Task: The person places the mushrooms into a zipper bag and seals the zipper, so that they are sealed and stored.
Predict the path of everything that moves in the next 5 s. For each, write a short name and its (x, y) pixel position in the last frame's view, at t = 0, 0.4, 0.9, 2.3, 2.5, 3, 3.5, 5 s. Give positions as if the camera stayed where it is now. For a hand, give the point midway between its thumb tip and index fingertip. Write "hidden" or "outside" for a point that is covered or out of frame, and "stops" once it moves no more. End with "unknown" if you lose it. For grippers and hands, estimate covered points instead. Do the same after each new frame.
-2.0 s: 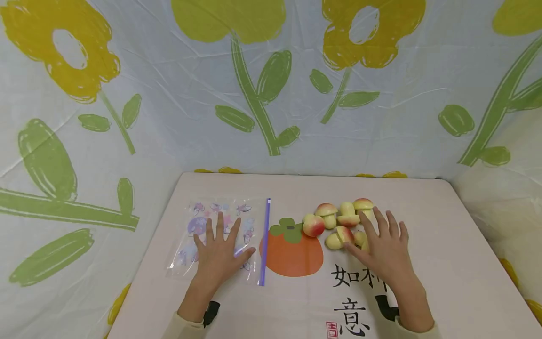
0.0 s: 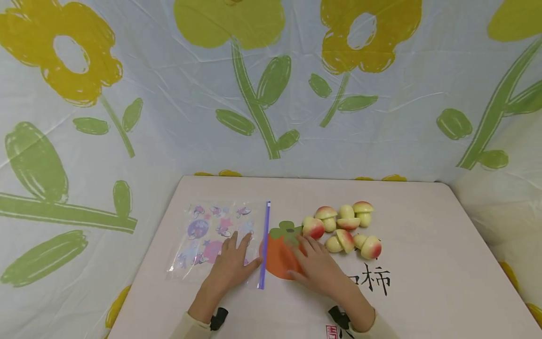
left hand: (256, 248) (256, 250) (259, 254) (259, 243) (256, 242) (247, 241) (238, 236) (237, 236)
right hand: (288, 260) (277, 267) (269, 261) (272, 263) (271, 263) (271, 262) (271, 263) (268, 258)

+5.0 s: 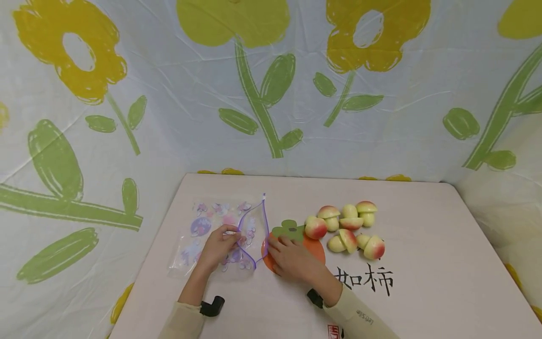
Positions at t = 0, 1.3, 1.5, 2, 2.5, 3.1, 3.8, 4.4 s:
right hand: (270, 257) (271, 259) (270, 259) (268, 256) (273, 253) (312, 237) (369, 232) (378, 237)

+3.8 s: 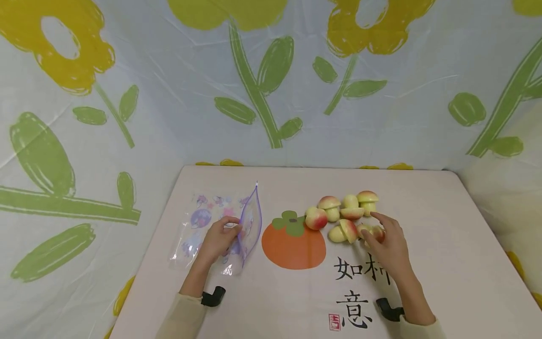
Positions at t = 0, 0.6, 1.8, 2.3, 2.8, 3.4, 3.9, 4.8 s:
red-capped toy mushroom: (372, 234) (372, 236) (371, 225) (339, 212) (298, 203) (261, 210) (253, 216) (257, 224)
right hand: (369, 223) (378, 228) (382, 220) (347, 209) (304, 199) (264, 206) (255, 213) (261, 219)

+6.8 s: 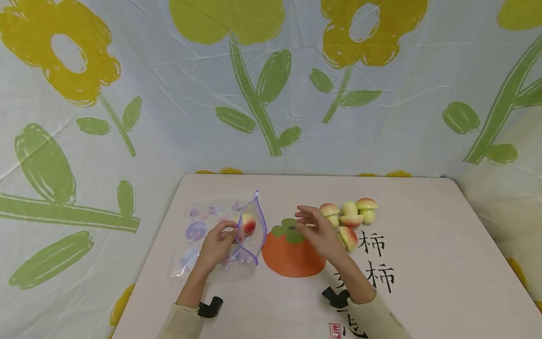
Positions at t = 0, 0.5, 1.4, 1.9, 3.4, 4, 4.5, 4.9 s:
red-capped toy mushroom: (367, 209) (367, 209) (367, 209) (366, 209) (367, 203) (333, 207) (303, 211) (278, 220)
right hand: (298, 217) (324, 217) (373, 196) (374, 200) (377, 199) (341, 203) (308, 208) (281, 217)

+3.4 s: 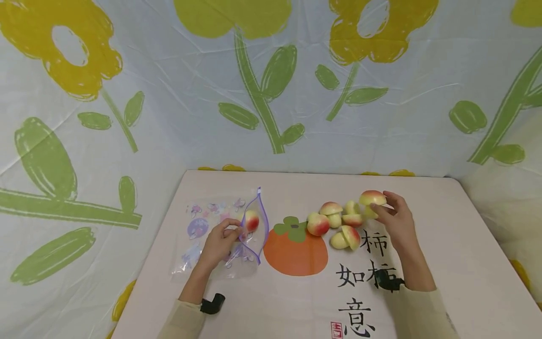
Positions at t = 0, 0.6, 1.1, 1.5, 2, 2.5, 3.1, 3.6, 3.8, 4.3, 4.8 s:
red-capped toy mushroom: (372, 202) (337, 207) (307, 210) (281, 219) (272, 222) (267, 222) (259, 223) (257, 229) (256, 229) (252, 230) (246, 233)
right hand: (382, 199) (345, 202) (311, 207) (284, 215) (273, 218) (266, 217) (259, 220) (263, 226) (264, 227) (262, 227) (259, 225)

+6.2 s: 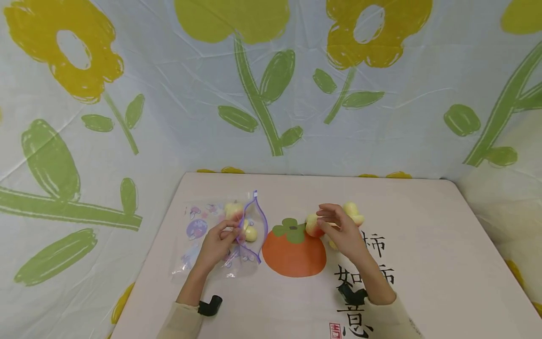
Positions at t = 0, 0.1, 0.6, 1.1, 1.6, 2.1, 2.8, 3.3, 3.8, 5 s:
red-capped toy mushroom: (353, 215) (353, 215) (353, 215) (353, 215) (351, 215) (351, 214) (347, 209) (319, 210) (288, 212) (259, 221)
right hand: (320, 215) (327, 214) (356, 212) (364, 212) (358, 213) (358, 213) (355, 209) (324, 210) (291, 213) (265, 220)

